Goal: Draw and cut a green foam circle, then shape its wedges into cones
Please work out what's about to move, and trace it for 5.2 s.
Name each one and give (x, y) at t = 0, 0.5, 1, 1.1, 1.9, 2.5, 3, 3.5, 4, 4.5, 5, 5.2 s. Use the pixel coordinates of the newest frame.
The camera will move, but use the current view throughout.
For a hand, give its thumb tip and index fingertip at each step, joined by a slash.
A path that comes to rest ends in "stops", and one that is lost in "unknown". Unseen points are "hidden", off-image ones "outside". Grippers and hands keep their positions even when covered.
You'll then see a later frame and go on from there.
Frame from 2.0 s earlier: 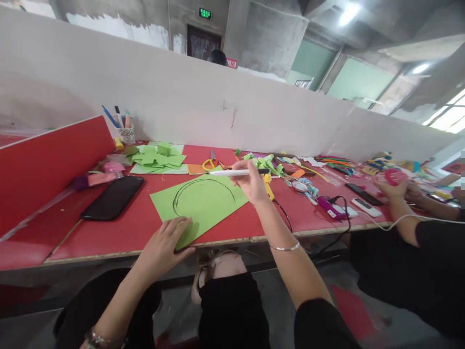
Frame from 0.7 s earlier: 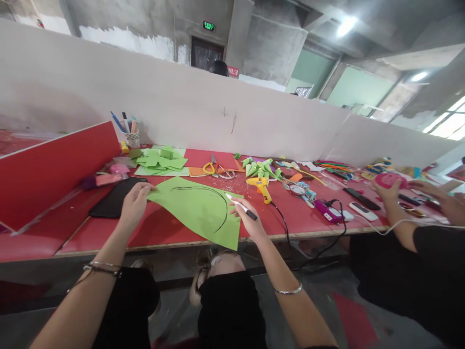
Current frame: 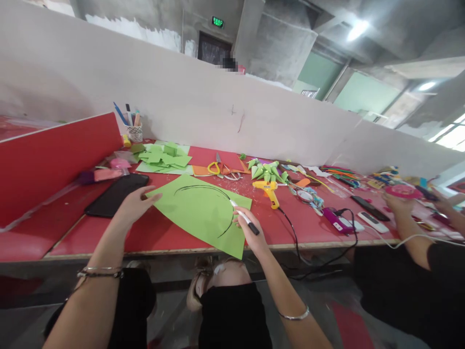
white marker with black cap: (244, 217) (247, 201) (215, 183) (213, 185) (208, 188) (210, 187) (208, 190) (203, 191) (206, 188) (205, 197) (210, 184) (229, 169)
left hand: (163, 195)/(157, 191) (167, 199)/(163, 203) (167, 200)/(167, 199) (167, 200)/(168, 200) (169, 200)/(170, 201) (169, 200)/(170, 202) (169, 199)/(170, 202) (170, 199)/(170, 202) (170, 199)/(168, 206) (170, 198)/(167, 206) (169, 198)/(168, 205) (162, 201)/(161, 205)
right hand: (239, 216)/(234, 210) (250, 199)/(238, 195) (213, 181)/(208, 180) (211, 182)/(206, 182) (206, 188)/(201, 186) (208, 186)/(203, 184) (209, 185)/(200, 189) (204, 190)/(196, 190) (206, 187)/(199, 187) (208, 189)/(199, 196) (214, 180)/(204, 180) (237, 165)/(223, 162)

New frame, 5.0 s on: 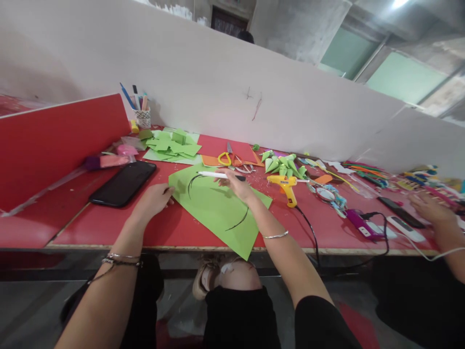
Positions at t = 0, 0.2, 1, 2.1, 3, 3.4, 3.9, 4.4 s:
large green foam sheet: (217, 205) (214, 207) (217, 214) stops
white marker with black cap: (221, 175) (243, 159) (226, 177) (214, 186) (215, 186) (212, 192) (221, 197) (225, 210)
left hand: (176, 189)/(175, 196) (168, 191)/(167, 196) (174, 192)/(176, 181) (176, 196)/(180, 186) stops
right hand: (226, 171)/(214, 171) (254, 155)/(236, 151) (226, 172)/(219, 175) (214, 185)/(207, 186) (214, 186)/(207, 185) (214, 193)/(205, 193) (223, 186)/(218, 198) (219, 199)/(222, 211)

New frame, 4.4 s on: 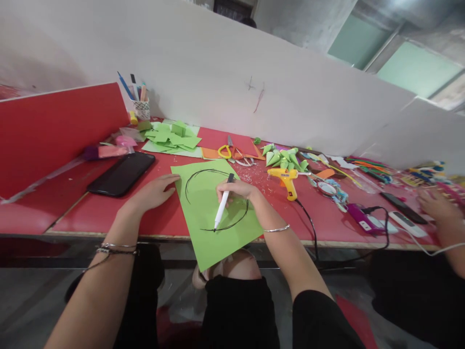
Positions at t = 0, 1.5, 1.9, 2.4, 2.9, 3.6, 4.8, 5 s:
white marker with black cap: (224, 202) (217, 201) (215, 179) (210, 187) (212, 181) (214, 189) (210, 189) (212, 196)
right hand: (218, 191)/(221, 202) (214, 191)/(212, 201) (216, 175)/(209, 177) (213, 185)/(204, 187) (213, 181)/(204, 180) (216, 181)/(207, 189) (213, 185)/(203, 189) (214, 188)/(209, 198)

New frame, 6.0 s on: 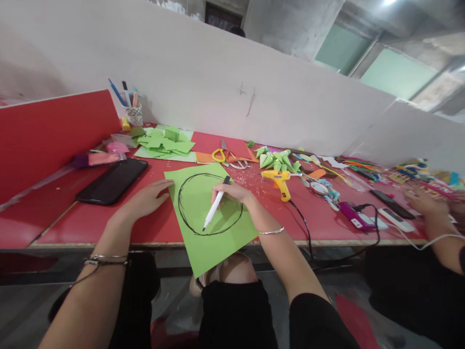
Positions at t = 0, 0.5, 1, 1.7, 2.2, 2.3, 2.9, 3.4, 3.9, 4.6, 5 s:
large green foam sheet: (209, 212) (208, 214) (209, 211) (202, 203) (199, 199) (202, 201) (210, 200) (208, 204) (211, 203) stops
white marker with black cap: (217, 202) (226, 167) (236, 160) (240, 229) (247, 226) (246, 222) (249, 210) (247, 193) (226, 178) (225, 181) (222, 182)
left hand: (168, 194)/(172, 183) (166, 196)/(171, 185) (163, 205)/(165, 191) (170, 233)/(169, 215) (187, 246)/(180, 226) (189, 248)/(182, 228) (171, 215)/(173, 204) (164, 207)/(167, 191) (164, 205)/(169, 192) stops
right hand: (212, 189)/(212, 202) (234, 159)/(221, 163) (237, 157)/(228, 154) (233, 252)/(231, 234) (238, 240)/(235, 224) (236, 235)/(234, 219) (242, 219)/(241, 205) (247, 193)/(241, 187) (228, 173)/(223, 173) (226, 177)/(220, 177) (222, 178)/(216, 179)

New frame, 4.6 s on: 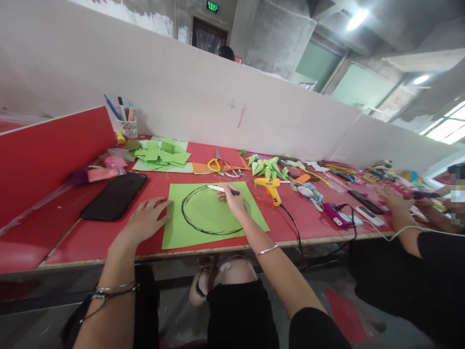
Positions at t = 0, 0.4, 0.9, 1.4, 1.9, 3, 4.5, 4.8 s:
white marker with black cap: (223, 190) (221, 191) (222, 189) (214, 196) (220, 191) (213, 201) (214, 204) (217, 205)
right hand: (225, 186)/(219, 187) (221, 188)/(215, 189) (223, 186)/(217, 187) (215, 193)/(208, 195) (221, 188)/(215, 189) (216, 195)/(208, 201) (217, 194)/(211, 206) (220, 192)/(213, 205)

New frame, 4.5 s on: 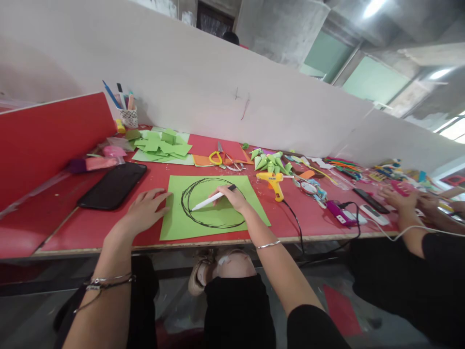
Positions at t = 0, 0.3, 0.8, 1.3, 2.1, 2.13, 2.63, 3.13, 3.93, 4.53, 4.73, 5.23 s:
white marker with black cap: (214, 198) (217, 199) (221, 200) (234, 173) (216, 194) (214, 194) (219, 188) (216, 191) (215, 194) (215, 193) (216, 197) (217, 202)
left hand: (167, 206)/(169, 193) (167, 206)/(170, 193) (167, 206)/(169, 193) (166, 208)/(169, 194) (171, 214)/(171, 197) stops
right hand: (218, 187)/(210, 200) (221, 185)/(212, 198) (222, 183)/(216, 198) (241, 172)/(232, 171) (221, 189)/(214, 193) (220, 190)/(213, 194) (221, 187)/(216, 188) (219, 189)/(212, 191) (219, 190)/(211, 193) (220, 188)/(212, 192) (224, 186)/(213, 194) (222, 189)/(213, 200)

